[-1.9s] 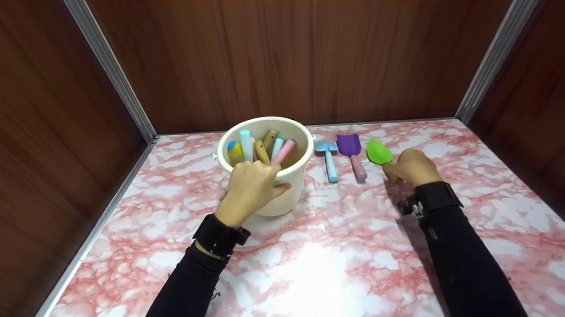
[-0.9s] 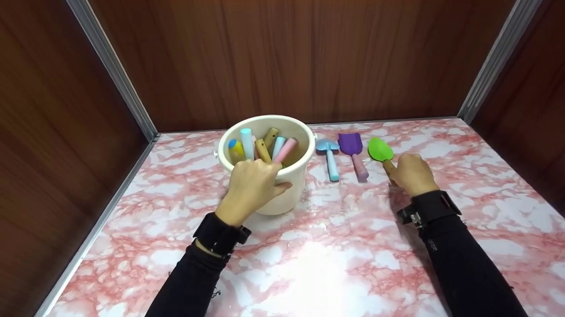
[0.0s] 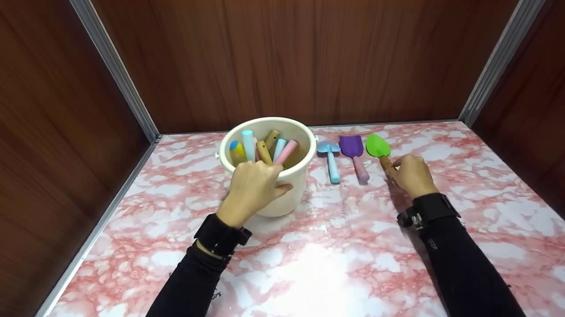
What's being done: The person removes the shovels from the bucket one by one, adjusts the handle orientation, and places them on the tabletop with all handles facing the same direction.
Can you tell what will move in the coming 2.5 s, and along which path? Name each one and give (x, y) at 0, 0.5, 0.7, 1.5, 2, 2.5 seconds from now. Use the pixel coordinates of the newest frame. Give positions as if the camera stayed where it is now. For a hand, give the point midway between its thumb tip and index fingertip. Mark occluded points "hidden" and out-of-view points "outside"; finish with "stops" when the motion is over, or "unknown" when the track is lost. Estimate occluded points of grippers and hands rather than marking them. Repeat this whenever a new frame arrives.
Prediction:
right hand: (392, 163) (391, 164) (391, 163) (389, 161) (398, 146) (347, 136)

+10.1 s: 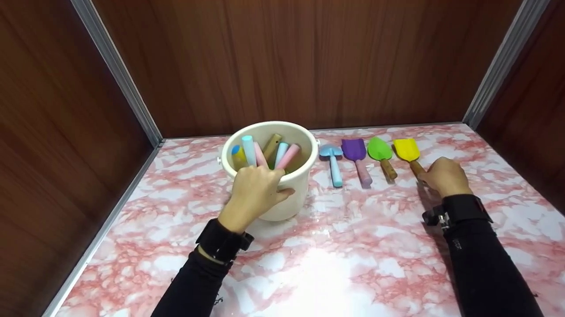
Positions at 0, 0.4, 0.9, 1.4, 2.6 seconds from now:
right hand: (427, 175) (424, 170) (424, 170) (424, 170) (420, 141)

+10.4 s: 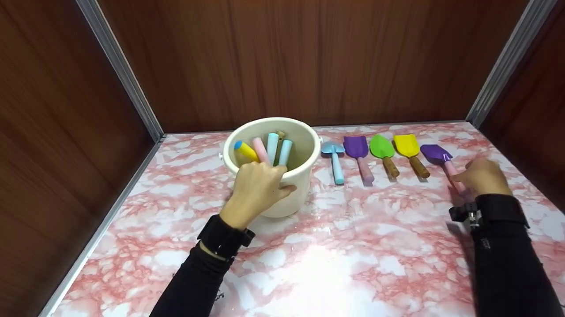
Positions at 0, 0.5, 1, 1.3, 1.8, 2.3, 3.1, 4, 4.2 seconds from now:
right hand: (464, 174) (470, 188) (465, 182) (462, 174) (462, 173) (462, 172) (467, 161) (385, 136) unknown

